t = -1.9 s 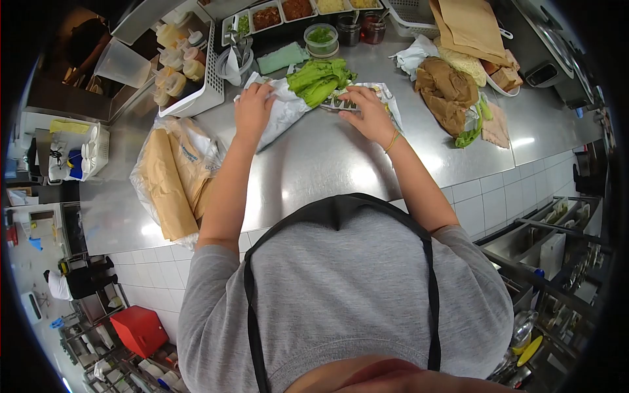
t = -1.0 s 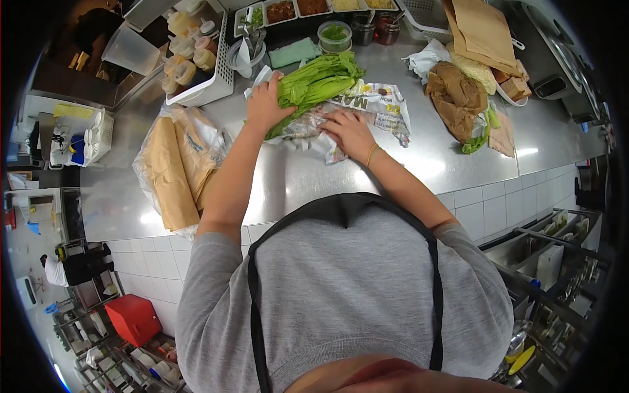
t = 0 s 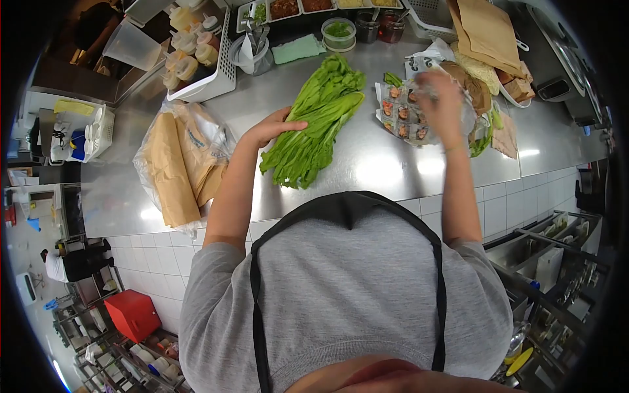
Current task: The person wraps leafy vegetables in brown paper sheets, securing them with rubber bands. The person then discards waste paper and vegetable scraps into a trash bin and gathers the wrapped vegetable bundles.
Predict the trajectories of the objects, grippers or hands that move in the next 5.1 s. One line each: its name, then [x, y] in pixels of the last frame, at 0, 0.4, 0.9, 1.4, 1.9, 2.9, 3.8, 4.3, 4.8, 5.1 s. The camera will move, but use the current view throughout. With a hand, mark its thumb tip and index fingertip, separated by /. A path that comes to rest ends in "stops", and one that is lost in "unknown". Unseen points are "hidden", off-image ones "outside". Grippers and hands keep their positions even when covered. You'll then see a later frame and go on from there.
bunch of green lettuce: [313, 122] [321, 118] [314, 108] [338, 119] [343, 116] [324, 114] [320, 112] [241, 127] [269, 142] [267, 137]
brown paper sheet: [486, 34] [486, 34] [486, 34] [486, 34] [486, 34] [486, 34] [491, 21] [362, 100] [358, 104] [352, 106]
printed flyer paper: [413, 110] [432, 97] [432, 97] [447, 102] [456, 80] [438, 66] stops
crumpled brown paper: [472, 88] [472, 88] [472, 88] [472, 88] [472, 88] [449, 103] [444, 109] stops
long lettuce leaf scraps: [484, 138] [484, 138] [484, 138] [484, 138] [484, 138] [476, 114] [467, 129] stops
left hand: [307, 123]/[307, 110] [295, 114]/[293, 117] [285, 112]/[285, 110] [330, 136]/[312, 96] [323, 142]/[319, 98] [304, 140]/[291, 96] [300, 141]/[287, 98] [229, 156]/[212, 121] [266, 163]/[241, 127] [288, 164]/[254, 118]
right hand: [424, 97]/[423, 76] [373, 126]/[370, 109] [412, 113]/[422, 100] [395, 103]/[403, 79] [467, 95]/[469, 83] [451, 107]/[460, 105] [522, 42]/[527, 40] [387, 150]/[387, 132] [384, 140]/[381, 118] [372, 139]/[371, 113]

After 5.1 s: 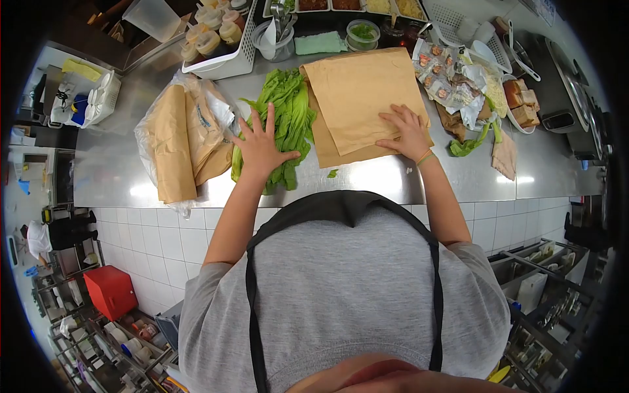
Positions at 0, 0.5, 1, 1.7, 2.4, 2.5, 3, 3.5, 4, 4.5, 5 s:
bunch of green lettuce: [281, 123] [262, 116] [379, 119] [352, 124] [343, 146] [342, 147] [335, 142] [330, 144] [330, 138] [332, 136] [344, 139]
brown paper sheet: [366, 106] [367, 109] [333, 94] [331, 98] [325, 77] [326, 77] [331, 92] [323, 83] [316, 66] [315, 62] [318, 73]
left hand: [296, 153]/[270, 102] [257, 140]/[246, 91] [345, 139]/[377, 97] [310, 122]/[333, 95] [364, 126]/[367, 97] [360, 135]/[362, 109] [345, 112]/[352, 89] [289, 46]/[280, 31] [325, 126]/[328, 101] [339, 117]/[343, 102] [335, 172]/[349, 134]
right hand: [381, 141]/[385, 115] [394, 66]/[404, 63] [359, 25]/[364, 20] [367, 176]/[364, 160] [394, 118]/[395, 106] [394, 120]/[395, 111] [415, 142]/[420, 123] [389, 166]/[397, 152] [388, 165]/[396, 152] [387, 167]/[395, 151] [388, 175]/[393, 166]

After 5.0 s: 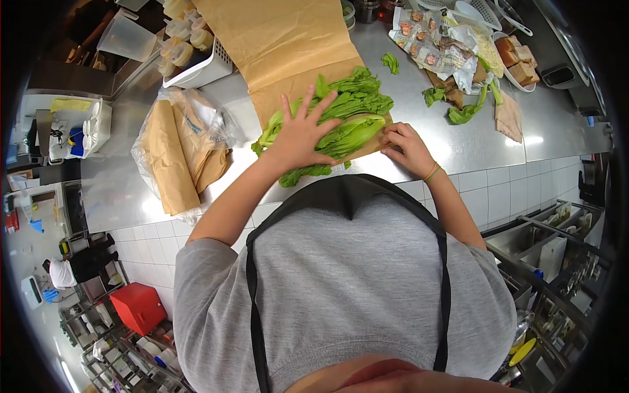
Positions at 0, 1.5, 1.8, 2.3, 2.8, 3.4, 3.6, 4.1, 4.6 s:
bunch of green lettuce: [332, 123] hidden [240, 110] hidden hidden hidden hidden [250, 98] hidden
brown paper sheet: [295, 61] [321, 86] [319, 93] [314, 100] [317, 102] [322, 97] [317, 77] [316, 61] [330, 51]
left hand: [328, 159]/[336, 117] [315, 106]/[314, 79] [264, 93]/[290, 77] [254, 64]/[286, 66] [252, 65]/[280, 63] [264, 62]/[284, 58] [275, 55]/[289, 52] [314, 102]/[304, 65] [322, 90]/[312, 60]
right hand: [386, 153]/[389, 144] [330, 117]/[325, 97] unknown

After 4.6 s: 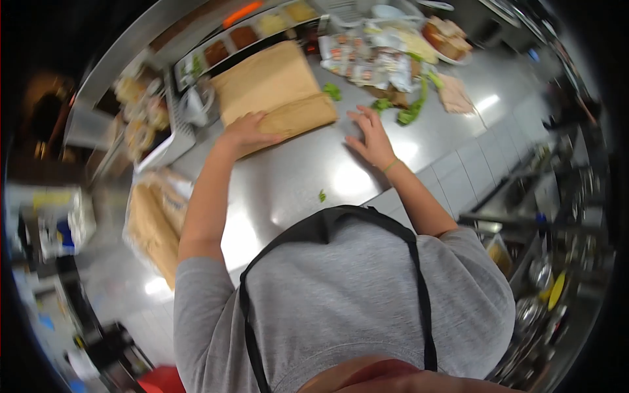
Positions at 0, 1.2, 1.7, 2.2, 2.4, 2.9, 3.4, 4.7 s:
bunch of green lettuce: hidden hidden hidden hidden hidden [270, 152] [263, 180] [257, 194]
brown paper sheet: [275, 100] [277, 85] [271, 86] [263, 90] [285, 86] [304, 92] [296, 121] [287, 139]
left hand: [279, 139]/[262, 113] [298, 85]/[284, 93] [305, 81]/[282, 86] [295, 83]/[275, 94] [317, 88]/[297, 93] [322, 116]/[301, 97] [300, 124]/[283, 109] [285, 144]/[271, 132]
right hand: [349, 140]/[351, 115] [452, 242]/[454, 241] [464, 232]/[464, 234] [464, 184]/[464, 183] [466, 184]/[466, 182] [439, 222]/[437, 217] [340, 230]/[323, 214] [316, 124]/[319, 114]

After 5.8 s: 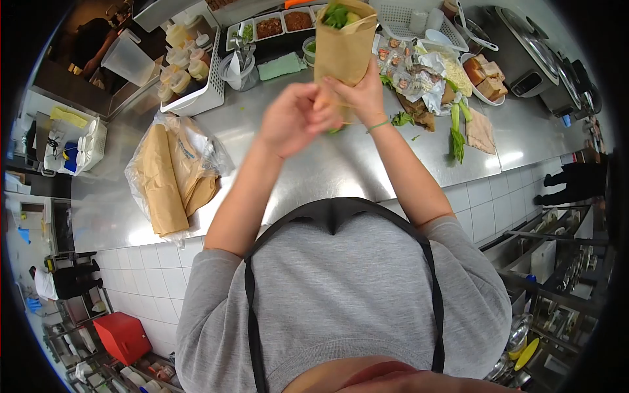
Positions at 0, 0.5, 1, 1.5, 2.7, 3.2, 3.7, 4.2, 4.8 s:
bunch of green lettuce: [339, 17] [291, 74] [295, 68] [349, 171] hidden hidden hidden [244, 204] [244, 204]
brown paper sheet: [343, 57] [327, 87] [339, 111] [366, 92] [233, 143] stops
printed flyer paper: [413, 69] [413, 69] [413, 69] [413, 69] [413, 69] [416, 82] [423, 81] [417, 126] [458, 123]
crumpled brown paper: [419, 112] [419, 112] [419, 112] [419, 112] [419, 112] [413, 124] [423, 109] [425, 159] [471, 123]
long lettuce leaf scraps: [457, 134] [457, 134] [457, 134] [457, 134] [446, 88] [433, 99] [448, 95] [437, 139] [452, 128]
small lettuce leaf piece: [386, 81] [386, 81] [386, 81] [386, 81] [386, 81] [386, 81] [386, 81] [392, 90] [412, 135]
yellow rubber band: [339, 106] [310, 46] [296, 101] [363, 98] hidden hidden hidden hidden hidden
left hand: [308, 89]/[325, 98] [272, 35]/[256, 4] [212, 75]/[250, 54] [333, 127]/[332, 111] [350, 86]/[338, 47] [421, 80]/[411, 75] [401, 84]/[394, 76] [402, 99]/[404, 81] [425, 166]/[432, 151]
right hand: [327, 76]/[354, 53] [334, 109]/[342, 73] [342, 131]/[332, 86] [377, 88]/[366, 69] [437, 91]/[449, 85] [413, 112]/[431, 79] [429, 93]/[436, 81] [436, 134]/[439, 116] [469, 113]/[464, 105]

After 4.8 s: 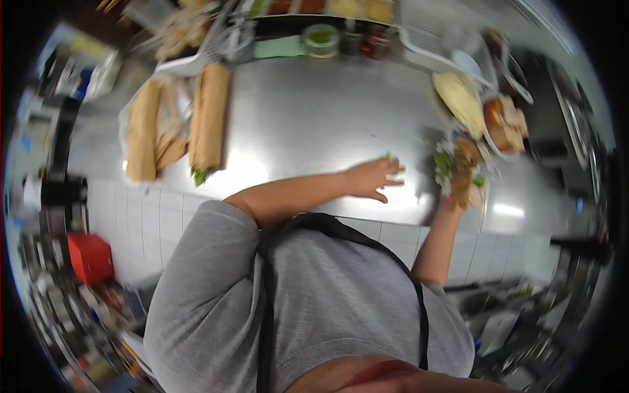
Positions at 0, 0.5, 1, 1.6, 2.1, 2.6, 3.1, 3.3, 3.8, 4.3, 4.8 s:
bunch of green lettuce: [200, 176] [200, 176] [200, 176] [200, 176] [200, 176] [200, 176] [200, 176] [200, 176] [200, 176] [200, 176] [217, 172]
printed flyer paper: [454, 162] [406, 127] [153, 154] [103, 204] [106, 260] [140, 302] [152, 298] [152, 298] hidden hidden hidden
crumpled brown paper: [464, 169] [424, 152] [137, 184] [85, 217] [92, 276] [115, 309] hidden hidden hidden hidden hidden
long lettuce leaf scraps: [443, 165] [398, 137] [156, 178] [98, 221] [109, 276] [126, 301] [136, 305] hidden hidden hidden hidden
small lettuce leaf piece: [390, 158] [292, 157] [162, 266] [119, 286] [119, 307] [114, 316] hidden hidden hidden hidden hidden
left hand: [387, 196]/[402, 183] [282, 171]/[285, 167] [144, 272]/[145, 268] [111, 287]/[112, 285] [114, 310]/[115, 309] [109, 317]/[111, 318] [126, 310]/[131, 316] [131, 293]/[131, 296] [135, 239]/[132, 234] [138, 221]/[141, 211] [144, 128]/[135, 110]
right hand: [466, 158]/[463, 146] [411, 122]/[401, 108] [134, 164]/[131, 157] [86, 217]/[84, 216] [89, 277]/[91, 279] [100, 299]/[107, 291] [124, 239]/[128, 232] [128, 242]/[132, 235] [187, 269]/[196, 266] [181, 250]/[190, 244] [178, 141]/[203, 115]

